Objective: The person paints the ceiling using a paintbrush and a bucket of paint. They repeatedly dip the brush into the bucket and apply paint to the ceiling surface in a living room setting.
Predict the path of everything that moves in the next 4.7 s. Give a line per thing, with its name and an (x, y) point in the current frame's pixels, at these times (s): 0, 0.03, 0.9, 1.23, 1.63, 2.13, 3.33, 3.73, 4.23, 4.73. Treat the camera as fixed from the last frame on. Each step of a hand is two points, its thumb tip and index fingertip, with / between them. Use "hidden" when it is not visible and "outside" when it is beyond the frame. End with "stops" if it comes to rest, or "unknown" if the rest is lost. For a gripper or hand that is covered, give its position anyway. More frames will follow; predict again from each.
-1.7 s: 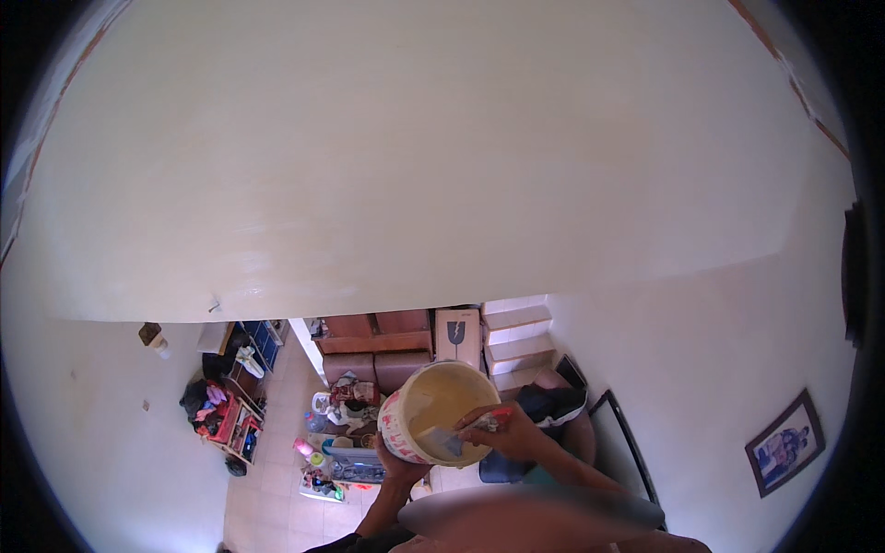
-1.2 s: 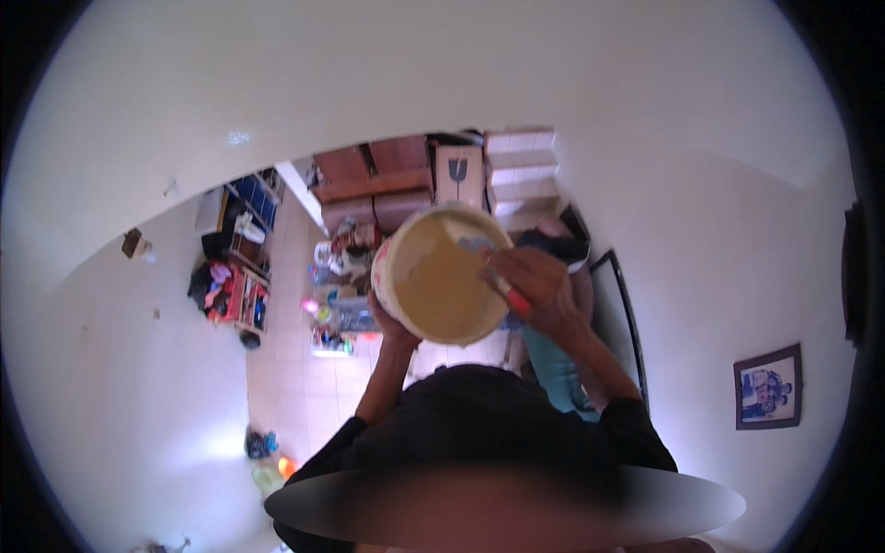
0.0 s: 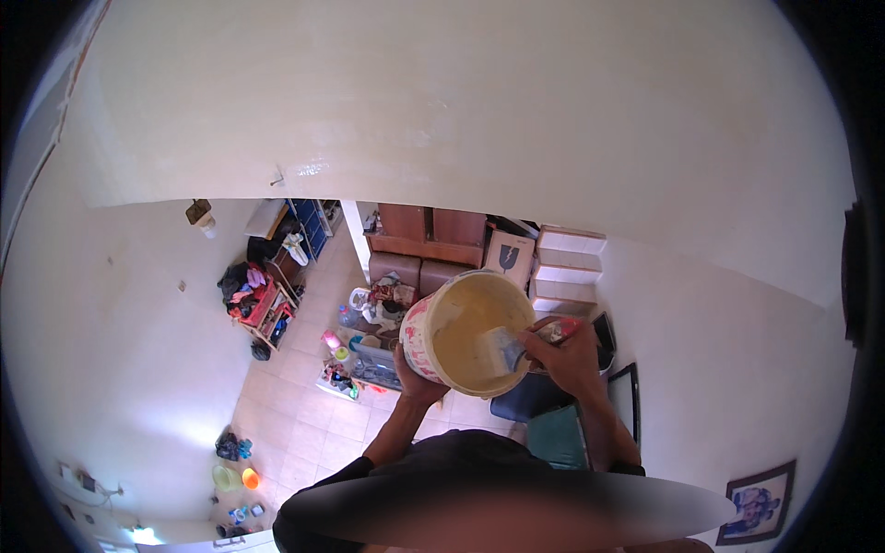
white paint bucket with red label: (469, 333) (469, 333) (462, 327) (467, 334) (443, 341) (438, 334) hidden hidden (485, 332) (494, 338)
paintbrush with red-tipped handle: (526, 344) (526, 346) (573, 68) (779, 199) (330, 59) (633, 79) (353, 41) (792, 222) (533, 360) (536, 369)
left hand: (395, 343)/(438, 322) (396, 343)/(438, 322) (393, 336)/(433, 315) (396, 339)/(436, 318) (376, 355)/(410, 330) (385, 338)/(418, 313) unknown
right hand: (524, 337)/(528, 338) (527, 336)/(531, 336) (569, 58)/(571, 56) (783, 182)/(779, 188) (300, 123)/(303, 117) (623, 70)/(625, 67) (348, 52)/(362, 46) (801, 221)/(796, 218) (539, 379)/(544, 361) (533, 377)/(547, 365)

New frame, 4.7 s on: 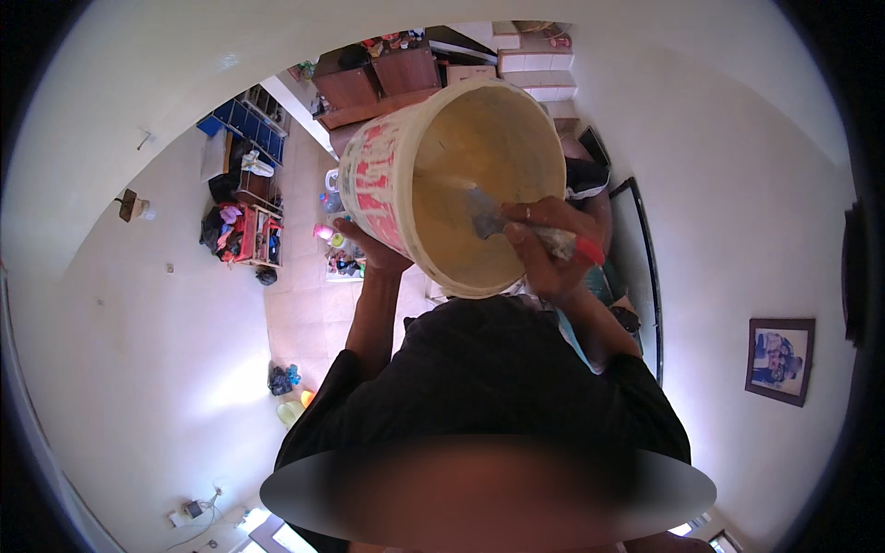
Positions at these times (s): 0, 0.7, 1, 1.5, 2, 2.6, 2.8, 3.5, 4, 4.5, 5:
white paint bucket with red label: (454, 188) (466, 234) (466, 227) (451, 192) (446, 185) (446, 187) (440, 188) (421, 188) (417, 192) (397, 212) (385, 208)
paintbrush with red-tipped handle: (503, 221) (457, 200) (450, 220) (485, 170) (467, 176) (470, 198) (472, 209) outside hidden outside outside
left hand: (326, 223)/(381, 169) (374, 213)/(412, 192) (378, 216)/(410, 196) (365, 217)/(400, 183) (366, 212)/(406, 177) (365, 217)/(407, 179) unknown
right hand: (502, 233)/(517, 214) (459, 204)/(449, 185) (460, 225)/(444, 206) (485, 163)/(490, 172) (475, 184)/(472, 174) (494, 204)/(478, 185) (494, 215)/(480, 194) (316, 11)/outside unknown

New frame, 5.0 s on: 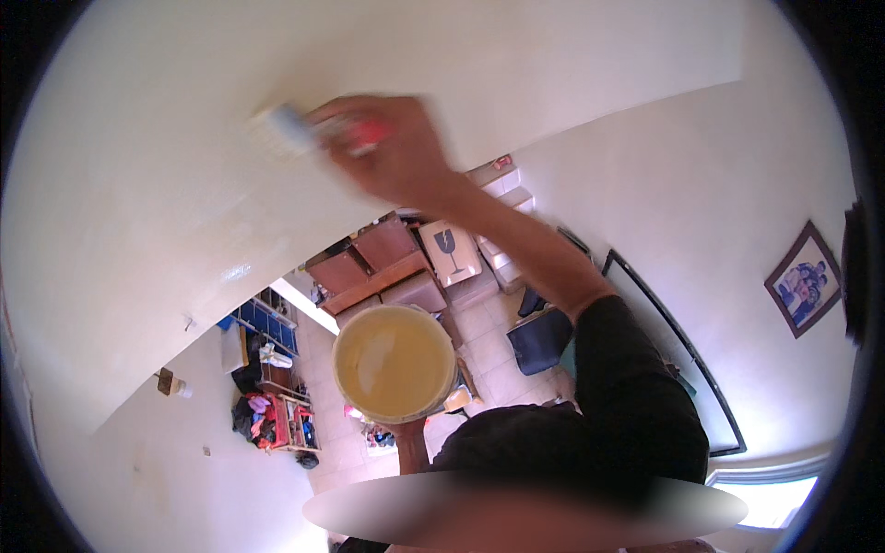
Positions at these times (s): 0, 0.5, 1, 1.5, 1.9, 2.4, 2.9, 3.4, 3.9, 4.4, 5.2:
white paint bucket with red label: (394, 364) (402, 353) (402, 352) (427, 352) (426, 354) (441, 348) (458, 362) (440, 345) (432, 328) stops
paintbrush with red-tipped handle: (317, 133) (556, 43) (346, 258) (440, 346) (447, 343) (431, 319) (427, 365) (433, 315) (437, 313) (435, 330) (436, 325)
left hand: (355, 393)/(377, 357) (365, 377)/(388, 345) (362, 381)/(387, 349) (357, 379)/(383, 349) (362, 374)/(389, 348) (367, 367)/(394, 345) (383, 374)/(406, 354) (378, 379)/(400, 352) (378, 367)/(400, 335) (380, 364)/(410, 329) (381, 360)/(407, 328)
right hand: (330, 144)/(322, 122) (549, 64)/(554, 46) (365, 273)/(341, 239) (462, 353)/(446, 340) (468, 353)/(467, 337) (438, 331)/(431, 312) (440, 370)/(422, 366) (440, 312)/(441, 313) (444, 308)/(443, 306) (442, 325)/(442, 308) (452, 329)/(440, 316)

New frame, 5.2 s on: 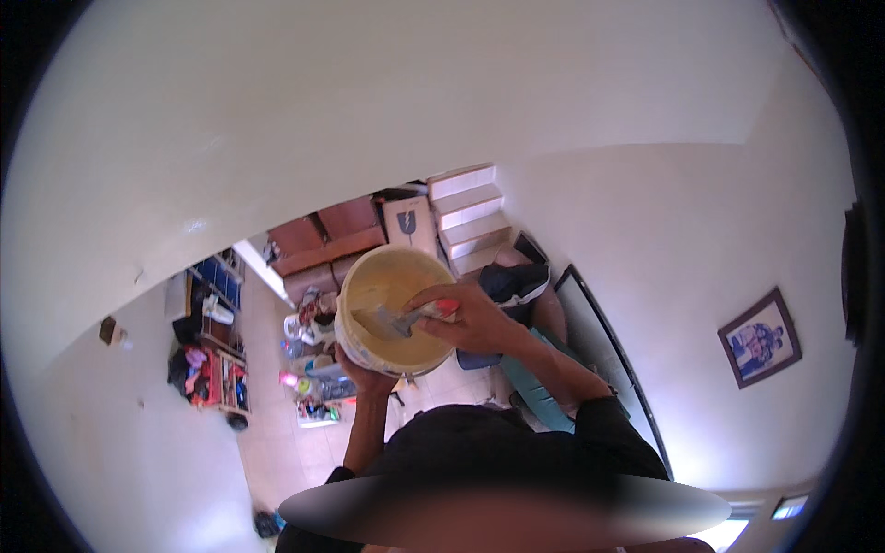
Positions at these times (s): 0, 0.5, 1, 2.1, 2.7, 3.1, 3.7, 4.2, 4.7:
white paint bucket with red label: (396, 311) (388, 313) (358, 327) hidden hidden (352, 368) (340, 368) (363, 341) (406, 327)
paintbrush with red-tipped handle: (407, 319) (431, 281) (320, 145) (195, 201) (664, 124) (207, 207) (525, 126) (431, 315) (423, 329)
left hand: (335, 344)/(366, 313) (329, 350)/(359, 316) (309, 362)/(332, 325) unknown
right hand: (424, 326)/(412, 311) (463, 285)/(451, 265) (357, 151)/(346, 122) (221, 237)/(205, 202) (668, 128)/(672, 122) (224, 246)/(207, 220) (529, 143)/(530, 122) (469, 327)/(455, 307) (449, 338)/(439, 319)

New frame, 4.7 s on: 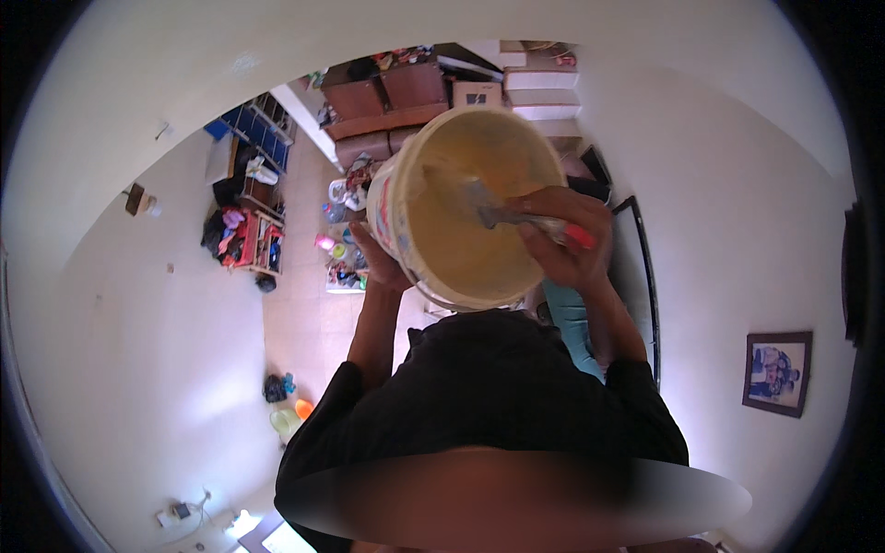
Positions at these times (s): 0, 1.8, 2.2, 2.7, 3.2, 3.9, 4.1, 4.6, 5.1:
white paint bucket with red label: (467, 207) (452, 215) (449, 198) (447, 197) (458, 197) (422, 208) (419, 207) (397, 223) (372, 218)
paintbrush with red-tipped handle: (498, 214) (486, 197) (473, 200) (475, 212) (484, 216) (510, 9) (729, 88) (416, 28) outside
left hand: (348, 226)/(406, 193) (370, 236)/(400, 210) (369, 229)/(405, 194) (376, 228)/(409, 194) (377, 224)/(417, 193) (355, 238)/(387, 202) (356, 236)/(389, 204) (343, 259)/(377, 224) (338, 249)/(372, 217)
right hand: (526, 233)/(521, 207) (505, 196)/(503, 192) (488, 205)/(486, 197) (470, 225)/(471, 201) (499, 214)/(496, 202) (527, 26)/(531, 4) (731, 96)/(734, 89) (414, 76)/(423, 38) (521, 5)/outside

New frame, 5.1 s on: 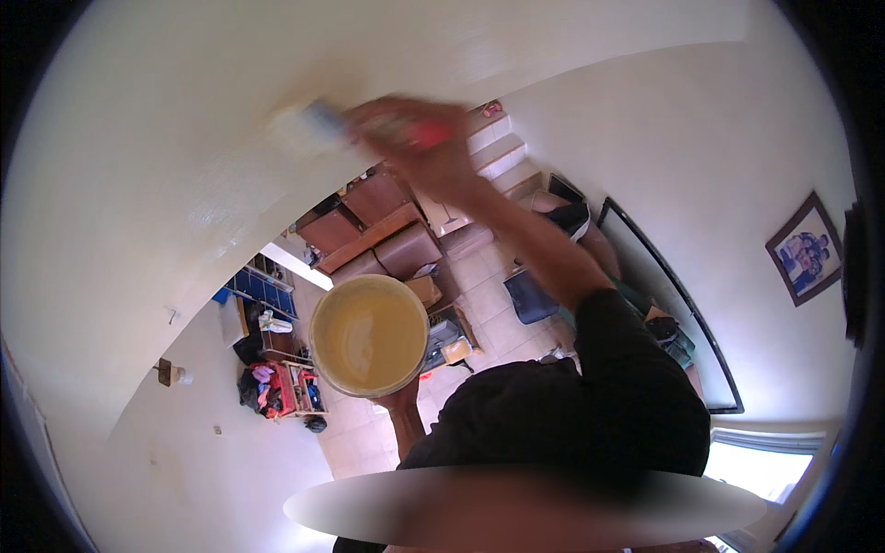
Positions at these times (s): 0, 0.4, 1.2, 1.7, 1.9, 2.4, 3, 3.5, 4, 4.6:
white paint bucket with red label: (369, 335) (394, 324) (389, 345) (392, 343) (385, 338) (394, 322) (419, 300) (431, 310) (460, 318) (431, 300)
paintbrush with red-tipped handle: (355, 129) (601, 52) (259, 227) (575, 57) (375, 176) (419, 305) (454, 298) (424, 295) (421, 318) (447, 270)
left hand: (350, 370)/(370, 334) (358, 365)/(374, 328) (357, 397)/(369, 361) (358, 375)/(375, 344) (359, 359)/(378, 330) (367, 347)/(389, 320) (368, 343)/(393, 319) (369, 338)/(394, 315) (383, 342)/(407, 320) (381, 339)/(405, 314)
right hand: (363, 138)/(359, 122) (594, 53)/(598, 45) (276, 248)/(260, 226) (572, 71)/(575, 61) (393, 180)/(395, 158) (429, 315)/(426, 302) (465, 303)/(464, 286) (435, 307)/(425, 290) (431, 320)/(421, 318) (446, 264)/(447, 263)

